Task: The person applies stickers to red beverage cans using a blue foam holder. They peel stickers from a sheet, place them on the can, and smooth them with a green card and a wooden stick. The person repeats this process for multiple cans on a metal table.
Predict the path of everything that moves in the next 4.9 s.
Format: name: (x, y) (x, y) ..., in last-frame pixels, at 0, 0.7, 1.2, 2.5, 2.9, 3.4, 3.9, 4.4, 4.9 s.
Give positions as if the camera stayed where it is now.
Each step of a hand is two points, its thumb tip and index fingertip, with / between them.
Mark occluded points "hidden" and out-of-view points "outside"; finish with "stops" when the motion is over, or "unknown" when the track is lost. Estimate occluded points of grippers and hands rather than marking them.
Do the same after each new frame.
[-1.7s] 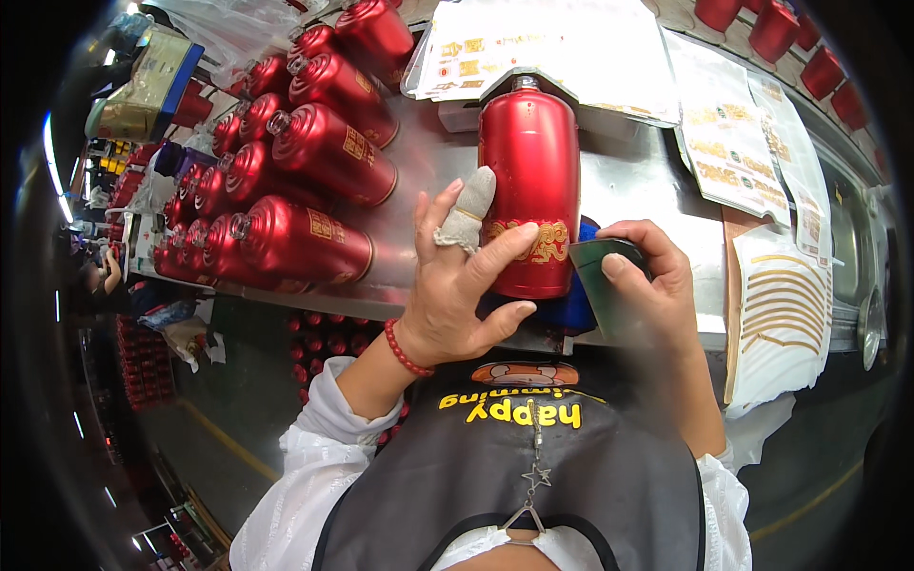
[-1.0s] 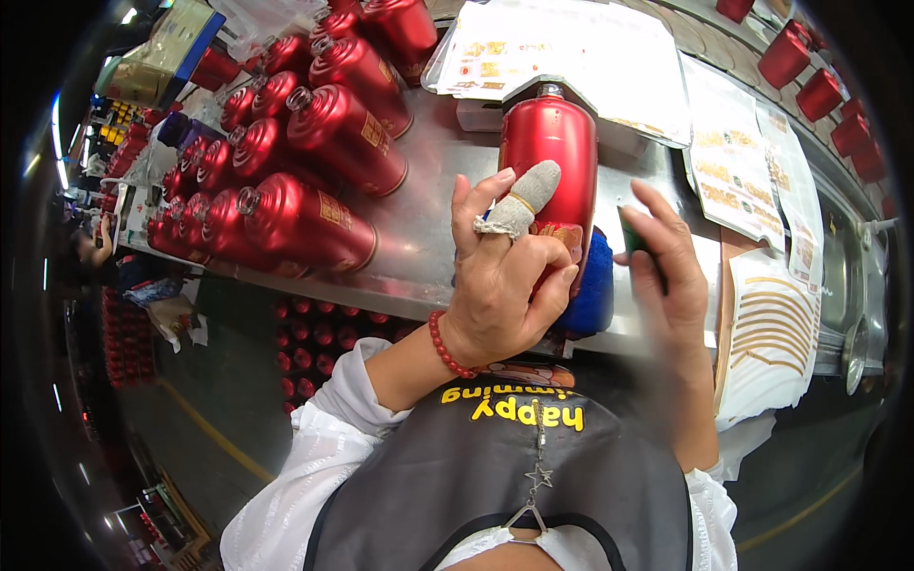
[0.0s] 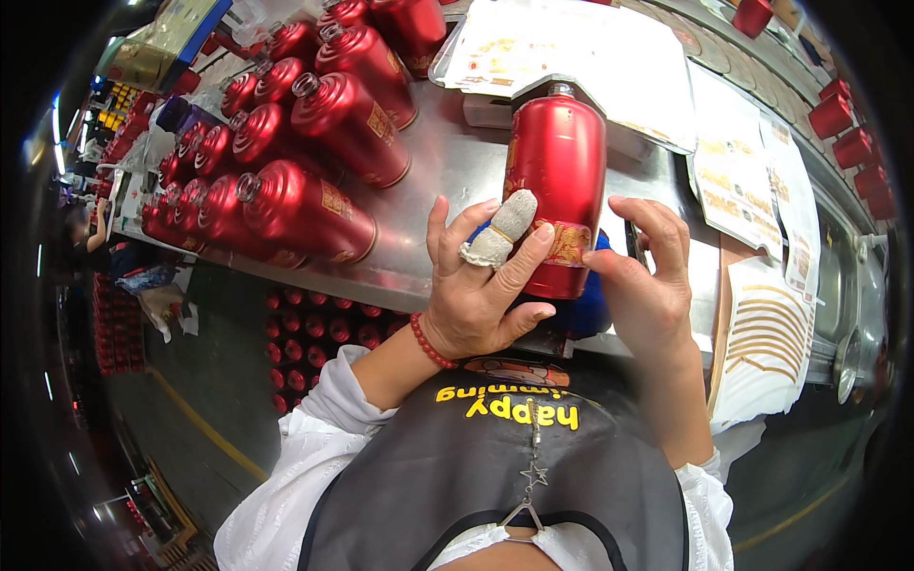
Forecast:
green smoothing card: (638, 246) (627, 261) (620, 271) (583, 252) (599, 258) (618, 265) (583, 244) (637, 245) (605, 266)
left hand: (553, 307)/(546, 232) (553, 302)/(553, 237) (563, 312)/(564, 235) (534, 281)/(502, 188) (553, 287)/(505, 174) (561, 292)/(502, 167) (572, 289)/(508, 168) (561, 295)/(503, 176) (520, 325)/(536, 271)
right hand: (602, 270)/(596, 258) (594, 281)/(574, 255) (629, 258)/(617, 241) (595, 258)/(589, 242) (598, 270)/(595, 238) (613, 264)/(617, 244) (593, 217)/(594, 187) (644, 222)/(641, 201) (617, 243)/(615, 227)

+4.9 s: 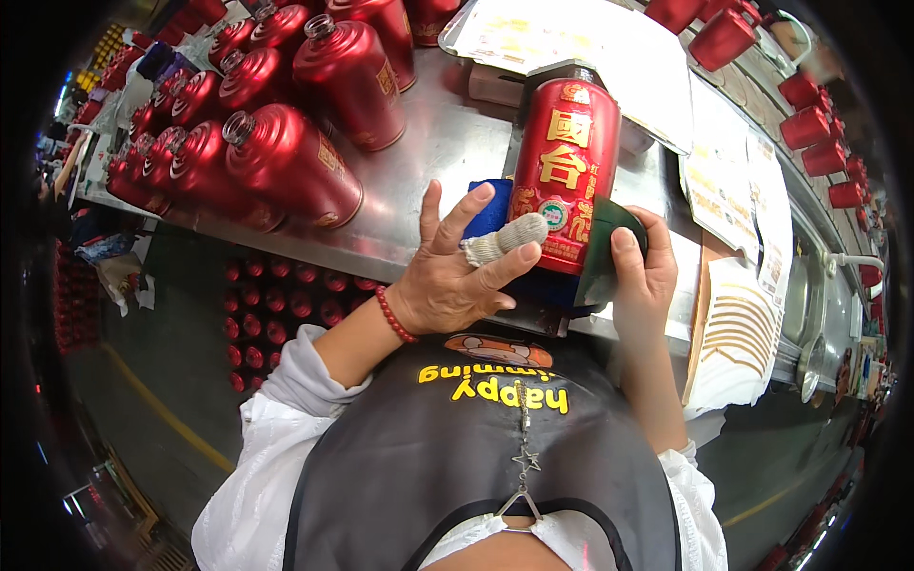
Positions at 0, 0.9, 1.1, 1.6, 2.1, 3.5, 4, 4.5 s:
red bottle with gold decals: (564, 168) (579, 180) (579, 180) (579, 180) (579, 180) (571, 171) (566, 169) (566, 166)
thin gold sticker strip: hidden (719, 352) (721, 351) (714, 361) (722, 353) (570, 267) (571, 286) (560, 260)
left hand: (517, 302)/(541, 248) (554, 297)/(587, 313) (599, 342)/(628, 364) (667, 364)/(697, 366) (708, 350)/(712, 341) (523, 257)/(520, 183) (543, 282)/(531, 263) (525, 247)/(510, 240)
right hand: (621, 228)/(618, 213) (726, 369)/(729, 350) (713, 364)/(720, 348) (718, 364)/(723, 362) (716, 361)/(723, 346) (598, 285)/(607, 278) (584, 301)/(602, 288) (584, 273)/(597, 275)

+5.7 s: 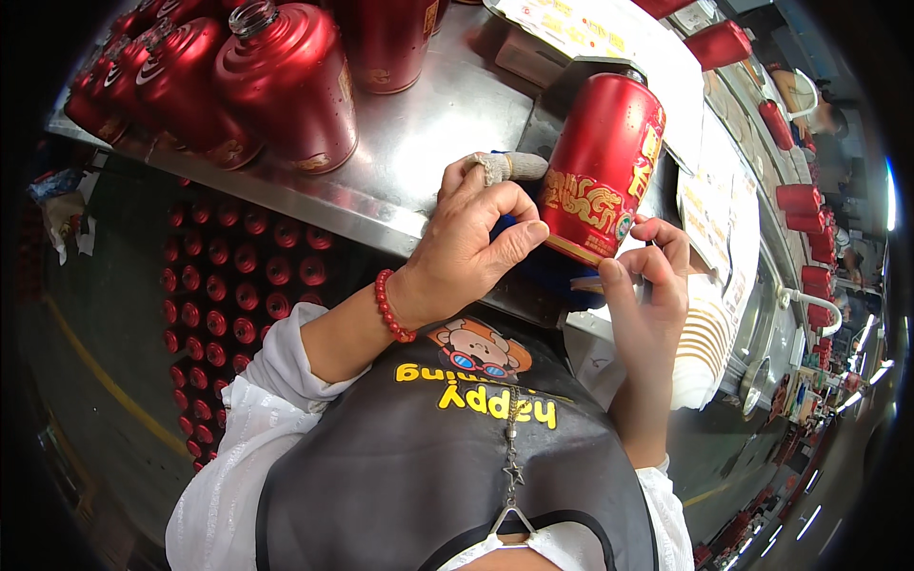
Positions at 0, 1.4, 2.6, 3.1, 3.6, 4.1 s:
thin gold sticker strip: (576, 251) (576, 253) (606, 276) (604, 277) stops
left hand: (543, 235)/(525, 224) (541, 233)/(526, 225) (545, 286)/(580, 286) (550, 287)/(580, 296) (526, 275)/(548, 288) (537, 274)/(553, 291)
right hand: (600, 261)/(611, 271) (600, 267)/(612, 279) (619, 288)/(620, 293) (621, 295)/(626, 298) (621, 287)/(627, 292) (617, 289)/(623, 291)

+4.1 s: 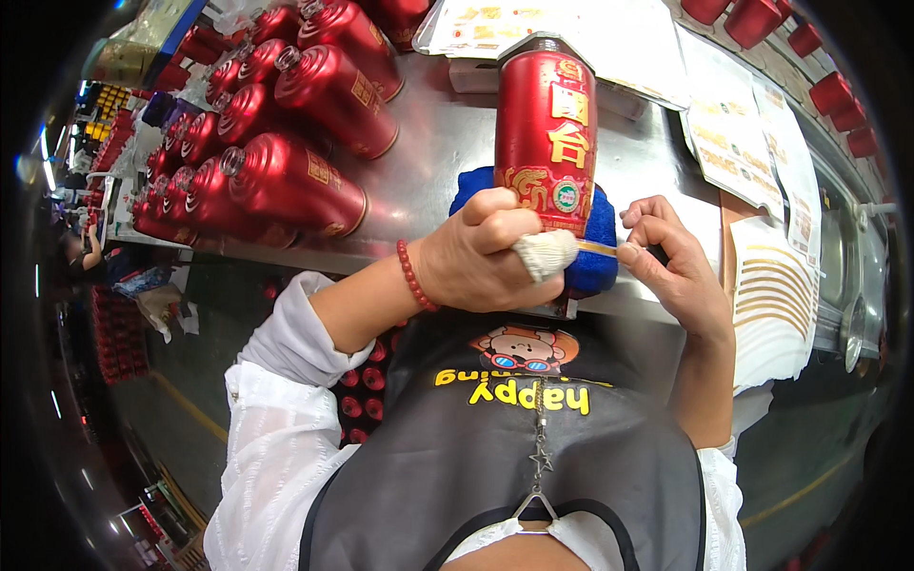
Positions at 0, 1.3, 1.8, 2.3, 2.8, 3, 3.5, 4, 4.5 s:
thin gold sticker strip: (591, 247) (575, 242) (583, 242) (586, 243) (574, 241) (570, 240) (562, 240) (553, 240) (555, 242)
left hand: (531, 266)/(543, 277) (522, 269)/(529, 277) (525, 269)/(540, 278) (534, 268)/(542, 277) (525, 265)/(534, 273) (521, 266)/(533, 275) (533, 269)/(551, 279) (532, 239)/(508, 159) (546, 234)/(512, 143)
right hand: (617, 257)/(633, 258) (608, 248)/(626, 250) (606, 248)/(624, 250) (599, 247)/(621, 250) (592, 242)/(612, 244) (589, 239)/(609, 240) (586, 233)/(604, 233) (599, 273)/(586, 235) (591, 285)/(566, 245)

